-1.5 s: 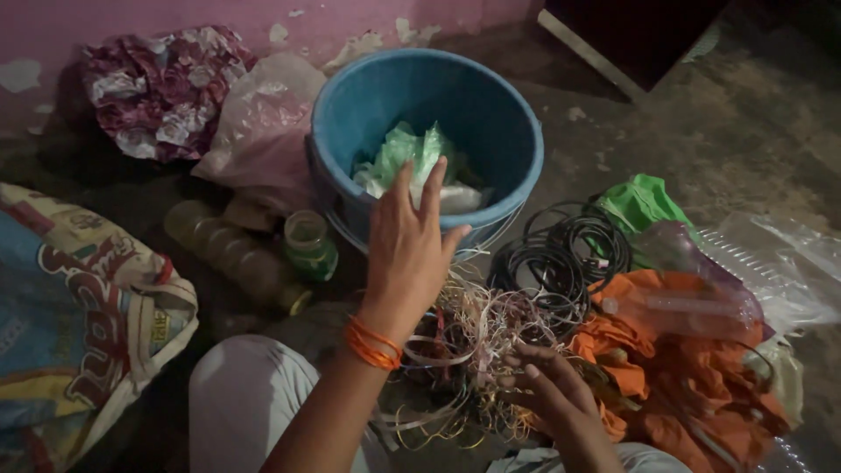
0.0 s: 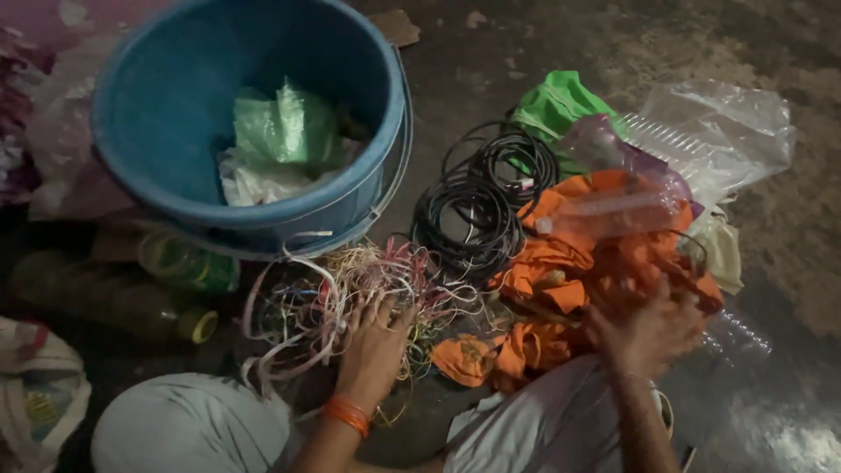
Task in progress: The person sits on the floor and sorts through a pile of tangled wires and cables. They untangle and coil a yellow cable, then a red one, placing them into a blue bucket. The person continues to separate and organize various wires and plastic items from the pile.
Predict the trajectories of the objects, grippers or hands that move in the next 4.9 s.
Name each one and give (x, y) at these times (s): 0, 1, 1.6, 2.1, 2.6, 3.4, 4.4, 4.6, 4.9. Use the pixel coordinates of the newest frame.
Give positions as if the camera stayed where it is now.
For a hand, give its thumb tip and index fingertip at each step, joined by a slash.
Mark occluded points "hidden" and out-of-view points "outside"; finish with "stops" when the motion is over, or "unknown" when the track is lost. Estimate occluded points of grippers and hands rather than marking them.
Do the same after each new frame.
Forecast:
tangled bundle of thin wires: (352, 309) (317, 308) (293, 308) stops
orange cloth: (591, 276) (529, 280) (518, 282) (478, 291) (474, 299) (478, 294) (494, 348) stops
large clear plastic bag: (720, 138) (720, 138) (720, 138) (720, 138) (720, 138) (720, 138) (559, 258) (491, 247) (422, 268)
clear bottle with blue label: (729, 338) (729, 338) (729, 338) (729, 338) (688, 294) (665, 289) stops
left hand: (406, 328)/(413, 302) (426, 336)/(417, 306) (466, 307)/(465, 250) (464, 304)/(495, 268) (462, 300)/(483, 275) (463, 294)/(480, 275) (407, 315)/(428, 279) (342, 319)/(376, 279) (288, 347)/(270, 316)
right hand: (591, 312)/(655, 282) (428, 370)/(440, 339) (550, 286)/(561, 266) (490, 321)/(478, 305) (643, 310)/(691, 268) (638, 246)/(656, 228) (466, 386)/(467, 375) (478, 403)/(470, 376) (559, 351)/(566, 334)

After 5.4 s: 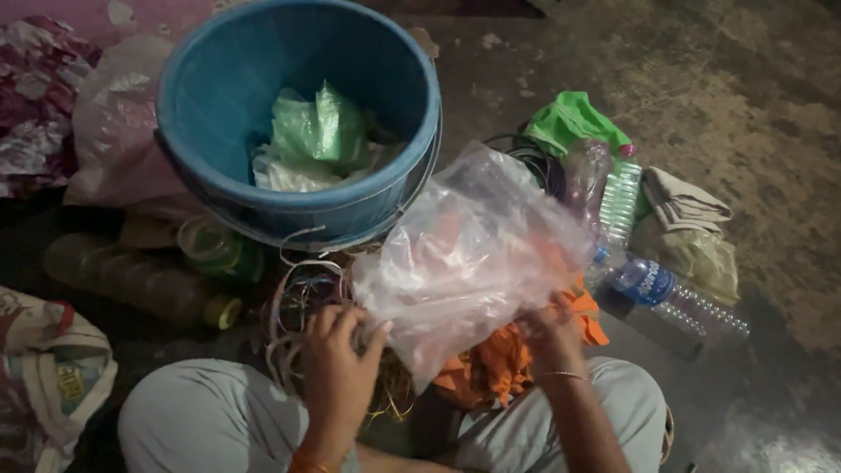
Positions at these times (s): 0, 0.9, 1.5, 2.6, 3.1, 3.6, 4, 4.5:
large clear plastic bag: (467, 256) (507, 282) (486, 270) (445, 315) (445, 320) (450, 310) (457, 329) (463, 323)
left hand: (390, 329)/(366, 318) (423, 357)/(412, 339) (358, 295)/(357, 287) (288, 272)/(296, 271) (338, 354)/(343, 358) (309, 324)/(305, 321) (321, 355)/(319, 360) (345, 412)/(313, 404)
right hand: (531, 305)/(547, 287) (529, 378)/(549, 334) (486, 401)/(476, 398) (500, 404)/(487, 400) (584, 339)/(583, 331) (611, 353)/(606, 348) (638, 338)/(629, 343) (638, 339)/(630, 350)

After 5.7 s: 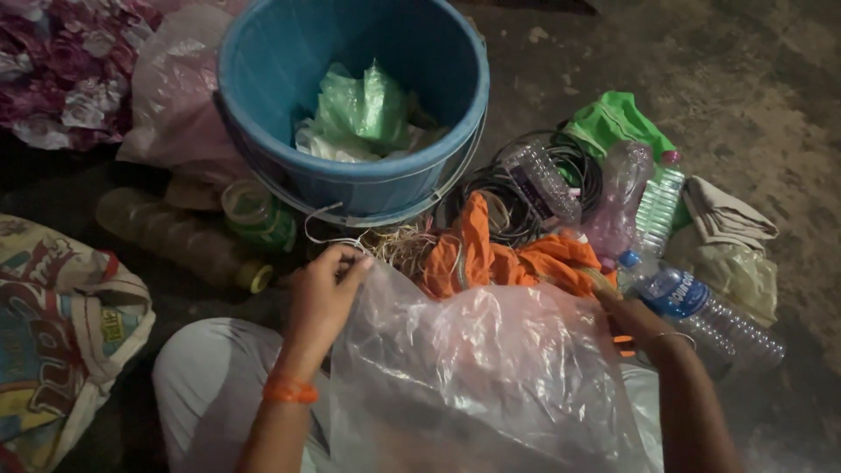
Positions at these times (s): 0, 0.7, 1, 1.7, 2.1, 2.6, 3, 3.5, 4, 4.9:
large clear plastic bag: (480, 374) (494, 337) (458, 311) (477, 305) (469, 304) (474, 232) (514, 250) (483, 285) (493, 294) (515, 319)
left hand: (370, 261)/(361, 261) (315, 235)/(313, 234) (297, 260)/(280, 245) (313, 291)/(313, 300) (315, 282)/(307, 275) (321, 231)/(320, 200) (491, 458)/(500, 443) (433, 429)/(449, 400) (338, 302)/(319, 300) (358, 302)/(359, 306)
right hand: (601, 292)/(599, 320) (719, 256)/(697, 245) (681, 273)/(659, 274) (642, 322)/(646, 314) (613, 333)/(610, 325) (651, 280)/(662, 265) (661, 288)/(609, 276) (608, 285)/(583, 284) (619, 281)/(591, 276) (654, 318)/(643, 321)

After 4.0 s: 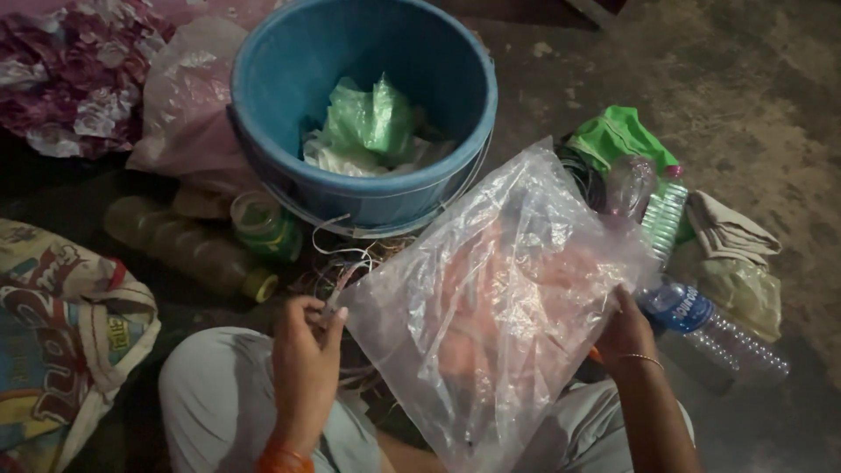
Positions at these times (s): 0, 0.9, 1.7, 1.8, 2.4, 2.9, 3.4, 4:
large clear plastic bag: (493, 302) (515, 327) (481, 322) (481, 322) (483, 296) (488, 294) (485, 327) (466, 330)
clear bottle with blue label: (707, 323) (707, 323) (707, 323) (707, 323) (707, 323) (707, 323) (707, 323) (694, 312)
left hand: (341, 310)/(322, 308) (360, 310)/(361, 314) (310, 303)/(320, 309) (310, 302)/(323, 306) (359, 325)/(355, 326) (394, 387)/(382, 390) (342, 345)/(339, 361) (309, 305)/(311, 312)
right hand: (617, 289)/(588, 284) (651, 326)/(640, 329) (625, 330)/(617, 325) (631, 332)/(620, 325) (626, 327)/(615, 324) (623, 328)/(617, 329) (643, 349)/(635, 353) (654, 312)/(662, 298)

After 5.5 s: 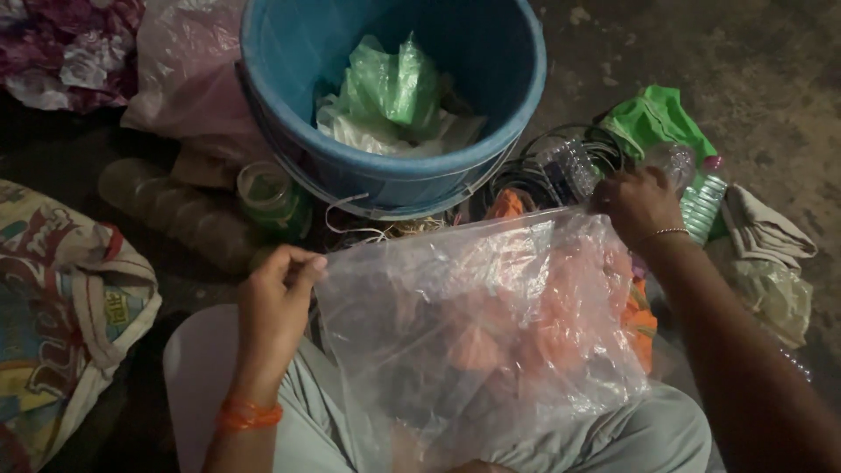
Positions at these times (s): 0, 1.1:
large clear plastic bag: (480, 335) (479, 312)
left hand: (322, 262)/(316, 264) (394, 254)/(381, 220)
right hand: (595, 206)/(595, 206) (553, 375)/(610, 362)

